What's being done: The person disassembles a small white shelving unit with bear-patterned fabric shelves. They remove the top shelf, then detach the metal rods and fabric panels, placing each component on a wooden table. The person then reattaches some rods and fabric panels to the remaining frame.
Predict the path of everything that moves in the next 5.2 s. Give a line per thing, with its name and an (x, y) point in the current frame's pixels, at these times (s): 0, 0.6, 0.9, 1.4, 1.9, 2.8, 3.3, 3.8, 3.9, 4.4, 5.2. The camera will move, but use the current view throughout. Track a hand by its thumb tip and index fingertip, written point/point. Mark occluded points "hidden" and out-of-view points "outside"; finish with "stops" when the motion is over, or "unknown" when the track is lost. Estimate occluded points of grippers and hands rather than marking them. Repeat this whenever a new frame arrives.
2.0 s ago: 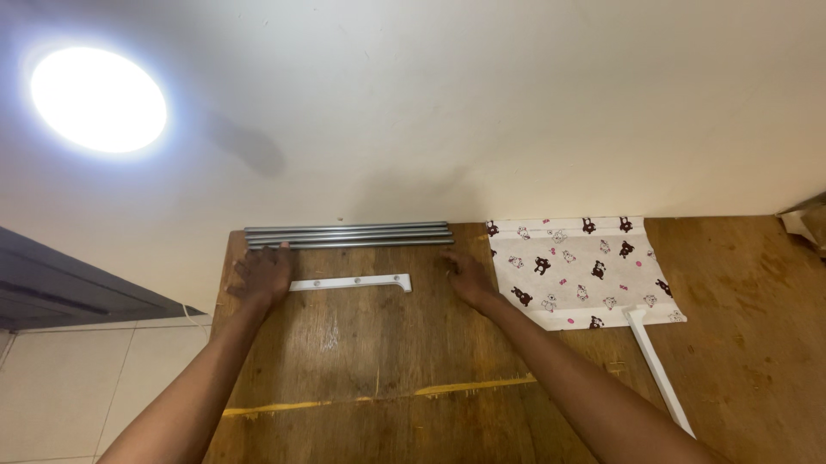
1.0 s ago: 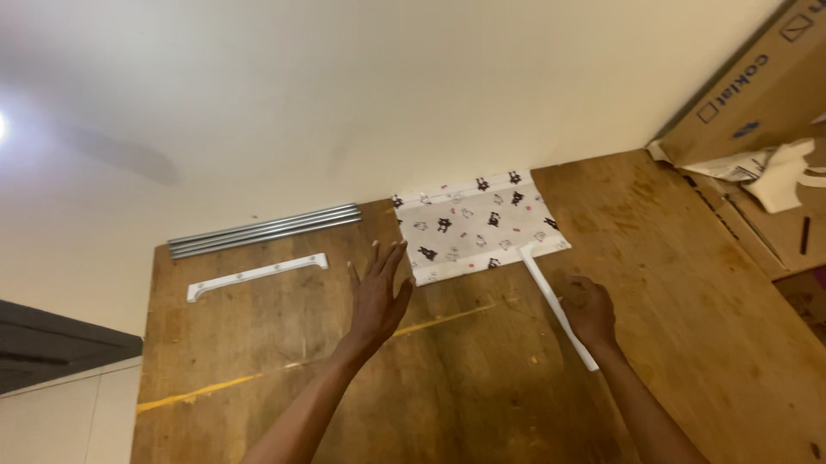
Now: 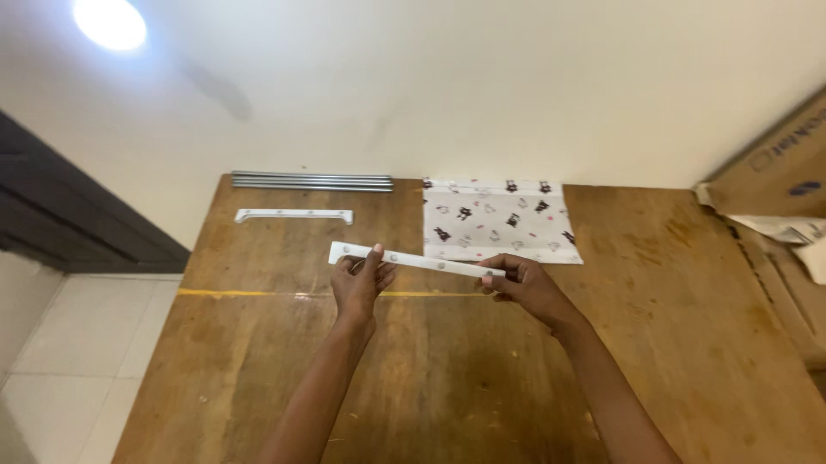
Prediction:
white plastic bracket: (416, 262) (284, 221) (293, 206) (289, 204) (289, 215) stops
left hand: (380, 247)/(378, 253) (223, 234)/(222, 233) (242, 219)/(246, 213) (245, 223)/(247, 219) (238, 229)/(229, 222) (115, 299)/(97, 277) outside outside unknown
right hand: (485, 276)/(479, 268) (359, 225)/(363, 216) (364, 218)/(368, 215) (362, 221)/(366, 218) (371, 223)/(378, 216) (310, 218)/(313, 191) outside outside outside outside unknown

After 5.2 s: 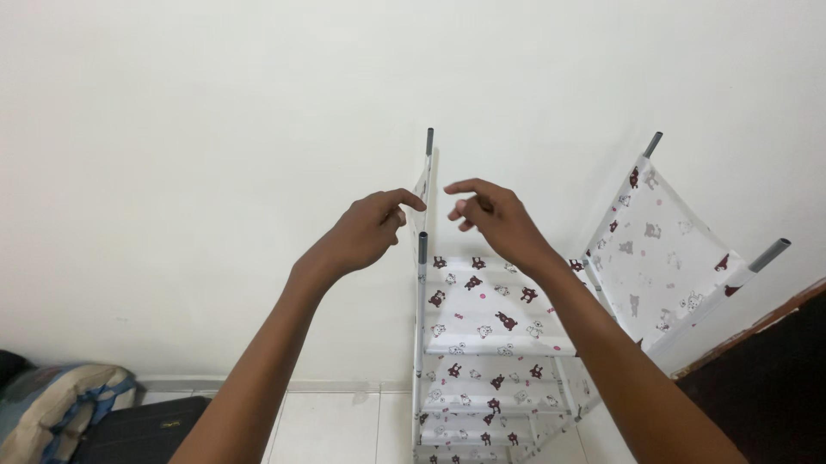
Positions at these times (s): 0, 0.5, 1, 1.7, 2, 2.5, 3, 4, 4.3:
bear-patterned fabric side panel: (421, 213) (411, 230) (422, 150) (514, 43) (530, 137) (636, 248) outside hidden hidden
left hand: (398, 219)/(416, 212) (407, 213)/(414, 224) (425, 78)/(425, 54) (421, 95)/(433, 76) (462, 132)/(474, 120) (508, 198)/(516, 167) outside unknown
right hand: (463, 206)/(449, 196) (418, 180)/(412, 182) (429, 46)/(430, 56) outside (669, 144)/(659, 147) (799, 294)/(804, 273) outside unknown

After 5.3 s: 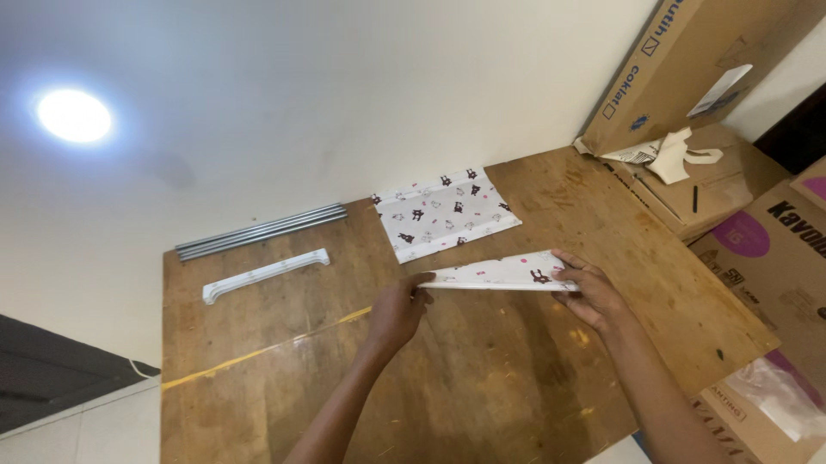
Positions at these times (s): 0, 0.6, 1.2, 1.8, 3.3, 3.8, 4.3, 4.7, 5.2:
bear-patterned fabric side panel: (497, 273) (490, 253) (492, 284) (496, 289) (494, 309) hidden hidden hidden hidden
left hand: (421, 290)/(429, 276) (463, 308)/(458, 285) (471, 342)/(469, 332) (478, 354)/(472, 331) (218, 348)/(146, 334) outside unknown
right hand: (555, 275)/(550, 252) (545, 269)/(543, 246) (549, 295)/(548, 280) (551, 307)/(551, 287) (349, 256)/(340, 245) outside unknown

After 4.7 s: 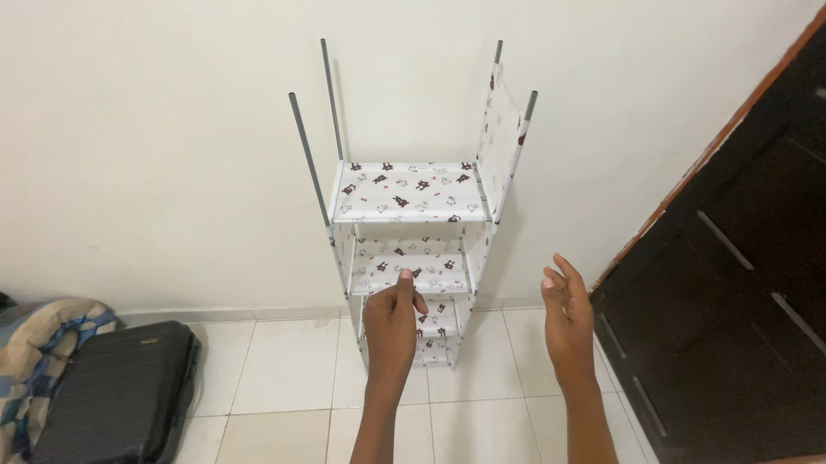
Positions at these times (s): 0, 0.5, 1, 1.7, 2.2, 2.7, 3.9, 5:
bear-patterned fabric side panel: (499, 139) (499, 139) (496, 145) (498, 127) (491, 61) outside (547, 74) (722, 270)
left hand: (407, 270)/(420, 316) (403, 197)/(399, 191) (411, 210)/(408, 190) (411, 218)/(404, 203) (469, 127)/(464, 115) (520, 74)/(511, 33) (483, 114)/(499, 117) (573, 240)/(585, 223)
right hand: (546, 281)/(552, 256) (488, 129)/(493, 117) (505, 120)/(517, 112) (524, 90)/(527, 92) (517, 5)/(529, 5) outside (572, 165)/(571, 172) (747, 393)/(760, 402)

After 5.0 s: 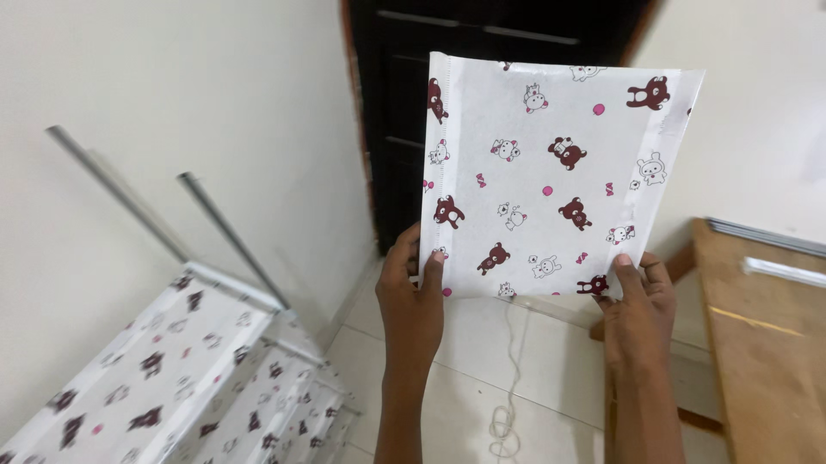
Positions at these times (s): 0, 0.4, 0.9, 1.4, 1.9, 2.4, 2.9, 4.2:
bear-patterned fabric side panel: (549, 180) outside outside outside outside outside outside outside
left hand: (439, 251)/(429, 222) (774, 313)/(764, 279) outside outside outside outside outside outside
right hand: (622, 254)/(625, 251) outside outside outside outside outside outside outside

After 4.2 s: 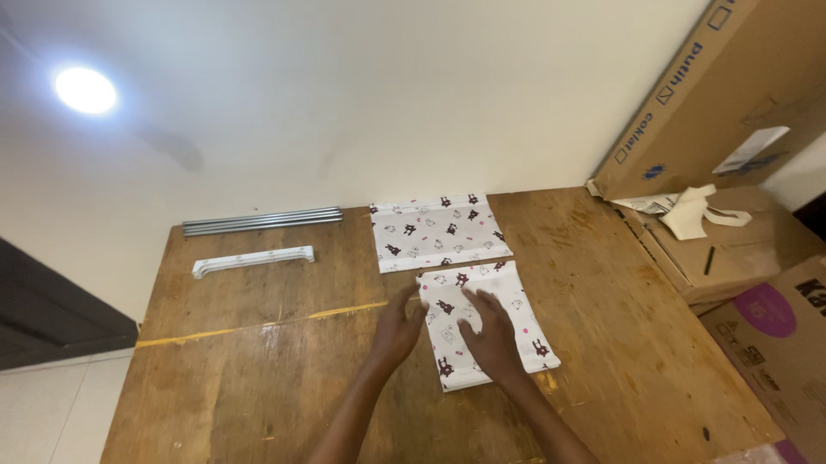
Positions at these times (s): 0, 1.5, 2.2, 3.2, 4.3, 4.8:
right hand: (460, 321)/(467, 288) outside unknown

